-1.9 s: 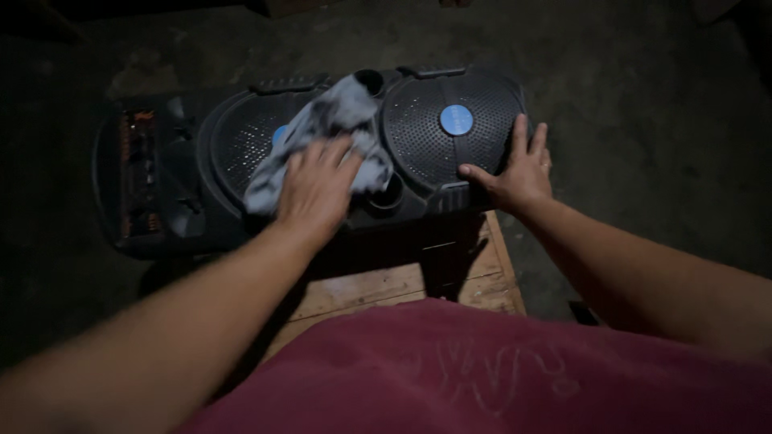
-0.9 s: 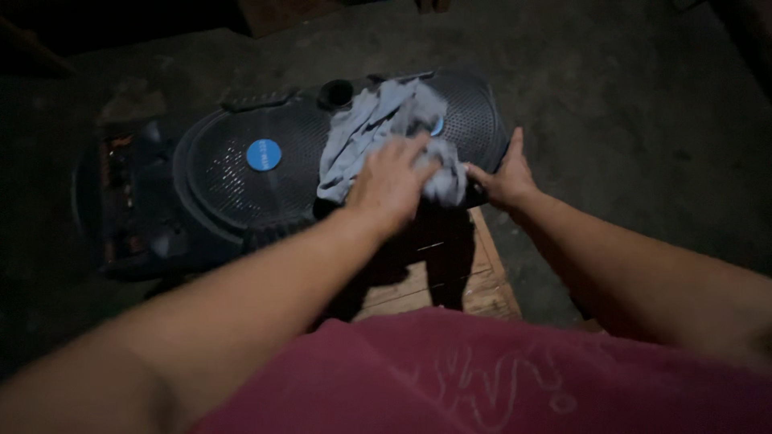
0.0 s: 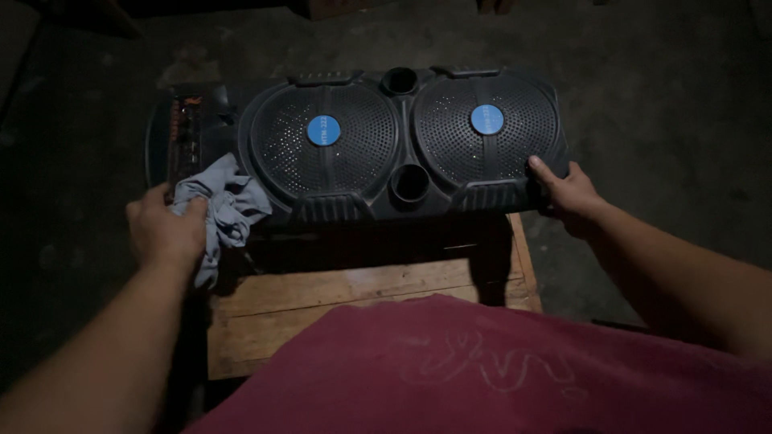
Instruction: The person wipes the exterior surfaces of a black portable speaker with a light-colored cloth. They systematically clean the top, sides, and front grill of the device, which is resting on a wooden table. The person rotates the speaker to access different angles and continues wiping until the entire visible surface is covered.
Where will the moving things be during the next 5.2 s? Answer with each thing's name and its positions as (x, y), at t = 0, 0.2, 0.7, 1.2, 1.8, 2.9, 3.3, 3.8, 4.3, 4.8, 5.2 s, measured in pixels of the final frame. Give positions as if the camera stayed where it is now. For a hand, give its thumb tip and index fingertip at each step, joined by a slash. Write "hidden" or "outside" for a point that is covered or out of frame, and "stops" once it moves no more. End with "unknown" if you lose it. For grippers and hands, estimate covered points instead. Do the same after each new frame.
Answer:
black portable speaker: (358, 154) (359, 157) (358, 158) (355, 166) (358, 217) (358, 209) (360, 198) stops
light blue-gray cloth: (220, 211) (218, 217) (191, 218) (178, 206) (148, 199) (190, 117) (305, 155) (499, 145) (348, 182) (215, 194) (241, 237)
left hand: (201, 205)/(156, 190) (197, 203)/(136, 201) (162, 208)/(156, 222) (142, 207)/(136, 210) (124, 183)/(112, 187) (184, 115)/(170, 121) (368, 205)/(377, 158) (532, 219)/(532, 209) (362, 255)/(378, 225) (250, 220)/(229, 190) (271, 261)/(265, 227)
right hand: (531, 160)/(551, 167) (540, 154)/(552, 167) (545, 155)/(548, 170) (547, 132)/(572, 152) (544, 138)/(569, 174) (519, 151)/(576, 127) (517, 150)/(575, 125) (574, 155)/(532, 171) (472, 174)/(516, 116) (435, 193)/(467, 124) (435, 193)/(463, 127)

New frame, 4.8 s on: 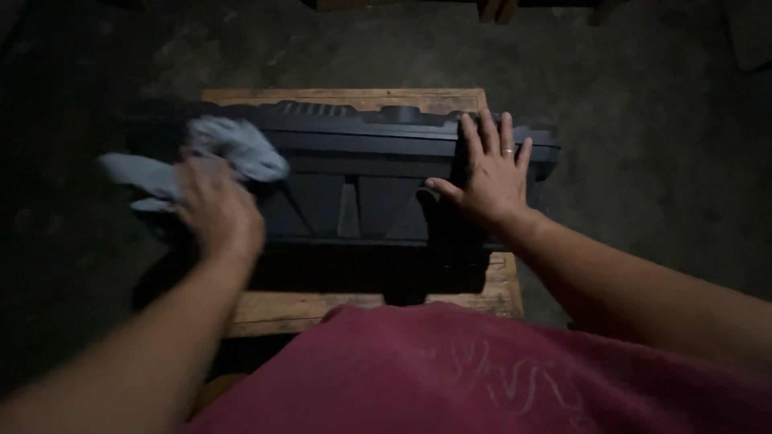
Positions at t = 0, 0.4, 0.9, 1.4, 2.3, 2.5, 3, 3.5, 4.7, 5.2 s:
light blue-gray cloth: (205, 163) (228, 210) (287, 201) (205, 197) (270, 120) (207, 104) (251, 106) (251, 110) (421, 119) (504, 151)
left hand: (239, 193)/(220, 161) (256, 237)/(254, 202) (320, 225)/(331, 186) (238, 210)/(233, 173) (347, 119)/(352, 101) (266, 102)/(259, 101) (358, 103)/(349, 97) (360, 105)/(349, 101) (510, 162)/(522, 138) (508, 255)/(518, 253)
right hand: (431, 184)/(470, 115) (432, 183)/(466, 118) (433, 184)/(465, 117) (435, 180)/(468, 115) (437, 184)/(471, 123) (440, 186)/(472, 125) (441, 188)/(473, 128) (441, 189)/(474, 128) (542, 166)/(567, 141) (575, 182)/(588, 184)

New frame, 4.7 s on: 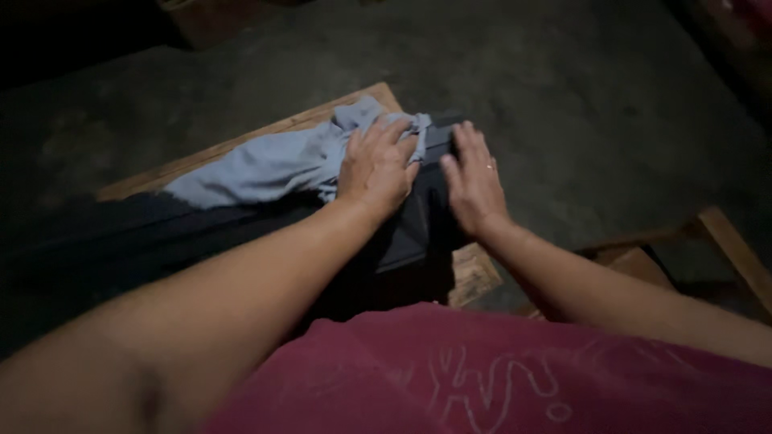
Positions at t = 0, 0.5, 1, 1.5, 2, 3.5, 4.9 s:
black portable speaker: (247, 235) (247, 235) (247, 235) (254, 233) (250, 201) (265, 180) (257, 175)
light blue-gray cloth: (314, 157) (408, 155) (169, 194) (64, 258) (49, 208) (100, 176) (82, 147)
left hand: (415, 167)/(416, 140) (449, 253)/(458, 245) (225, 262)/(233, 214) (130, 258)/(78, 225) (149, 175)/(117, 142) (215, 156)/(203, 136) (161, 185)/(166, 147)
right hand: (446, 158)/(460, 125) (482, 160)/(498, 154) (455, 173)/(479, 164) (439, 165)/(472, 169) (429, 118)/(462, 150) (368, 204)/(340, 120) (350, 181)/(327, 106)

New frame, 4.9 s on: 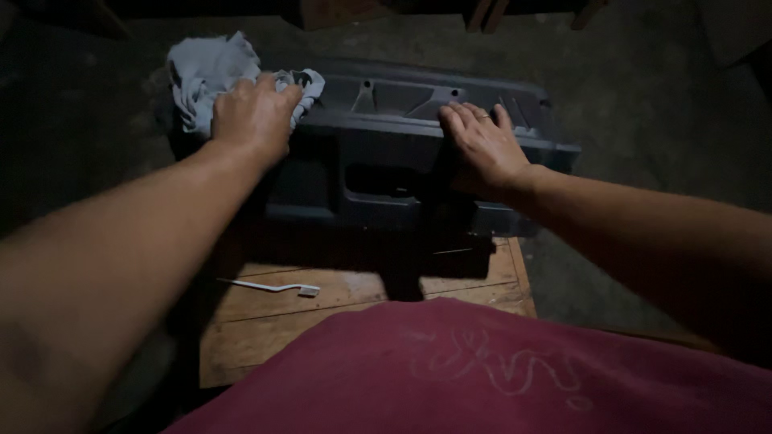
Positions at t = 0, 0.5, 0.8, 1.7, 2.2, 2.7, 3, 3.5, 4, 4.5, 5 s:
black portable speaker: (368, 151) (372, 157) (369, 163) (366, 162) (380, 177) stops
light blue-gray cloth: (229, 82) (233, 84) (243, 84) (236, 88) (231, 138) (241, 135) (244, 135) (241, 134) (243, 133) (251, 132) (406, 170)
small clump of lint: hidden hidden hidden hidden (448, 191) (454, 189) (463, 193) (520, 210) hidden hidden hidden
left hand: (276, 135)/(293, 103) (277, 113)/(302, 94) (274, 109)/(305, 88) (296, 144)/(305, 90) (290, 201)/(301, 153) (297, 202)/(310, 150) (298, 203)/(311, 150) (299, 200)/(309, 146) (302, 198)/(309, 145) (311, 194)/(317, 143) (483, 236)/(513, 217)
right hand: (442, 182)/(445, 107) (443, 172)/(445, 102) (442, 167)/(442, 102) (443, 158)/(435, 96) (488, 195)/(494, 157) (462, 186)/(463, 181) (480, 183)/(479, 181) (537, 199)/(533, 198) (576, 230)/(591, 232) (523, 217)/(550, 160) (551, 189)/(561, 151)

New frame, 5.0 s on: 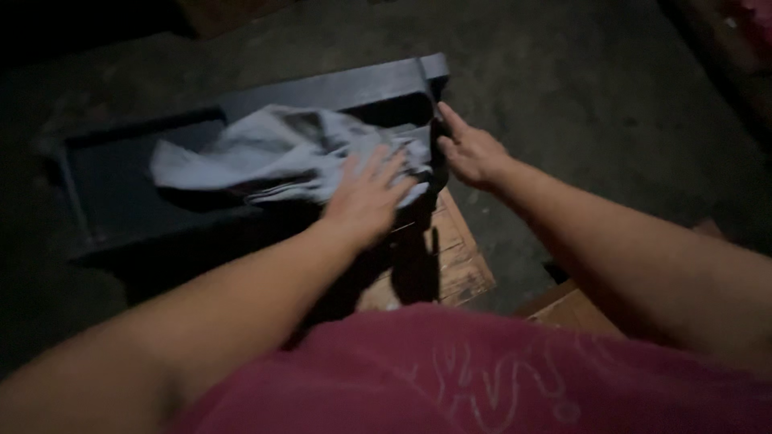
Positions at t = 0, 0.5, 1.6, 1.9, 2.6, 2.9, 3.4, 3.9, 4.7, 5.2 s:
light blue-gray cloth: (296, 157) (238, 179) (240, 187) (291, 197) (155, 241) (176, 234) (131, 280) (222, 252) (116, 260) (109, 262)
left hand: (390, 201)/(413, 176) (270, 237)/(301, 211) (303, 194)/(296, 162) (357, 212)/(370, 173) (224, 234)/(195, 207) (249, 244)/(234, 211) (179, 257)/(159, 254) (229, 204)/(230, 208) (129, 254)/(101, 245) (120, 249)/(106, 241)
right hand: (442, 140)/(444, 101) (426, 125)/(446, 104) (412, 175)/(438, 119) (397, 193)/(413, 129) (388, 207)/(380, 151) (380, 209)/(386, 159) (392, 202)/(390, 165) stops

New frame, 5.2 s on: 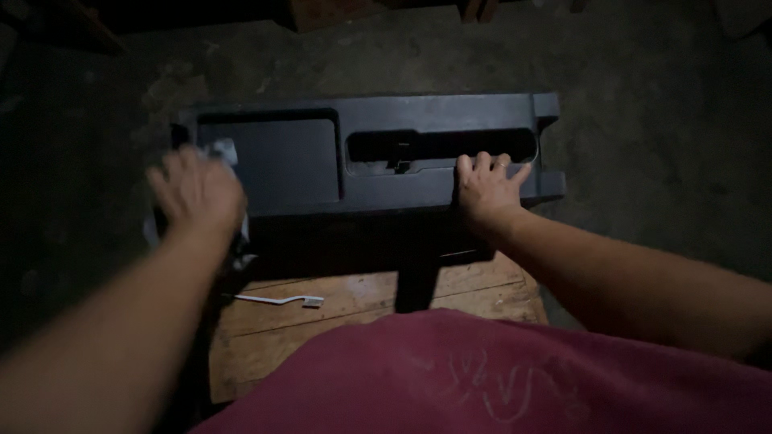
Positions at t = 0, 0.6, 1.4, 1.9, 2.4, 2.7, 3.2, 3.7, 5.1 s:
light blue-gray cloth: (211, 199) (207, 131) (198, 138) (262, 140) (242, 122) (300, 133) (236, 119) (407, 104) (448, 129)
left hand: (223, 190)/(212, 181) (277, 102)/(260, 88) (248, 107)/(227, 81) (339, 106)/(337, 91) (301, 111)/(274, 78) (391, 122)/(389, 85) (314, 111)/(292, 77) (507, 124)/(509, 87) (516, 200)/(529, 187)
right hand: (471, 201)/(468, 166) (475, 190)/(474, 166) (473, 190)/(472, 166) (478, 204)/(473, 164) (472, 197)/(472, 167) (473, 192)/(471, 168) (458, 216)/(467, 147) (498, 184)/(513, 149) (538, 206)/(554, 171)

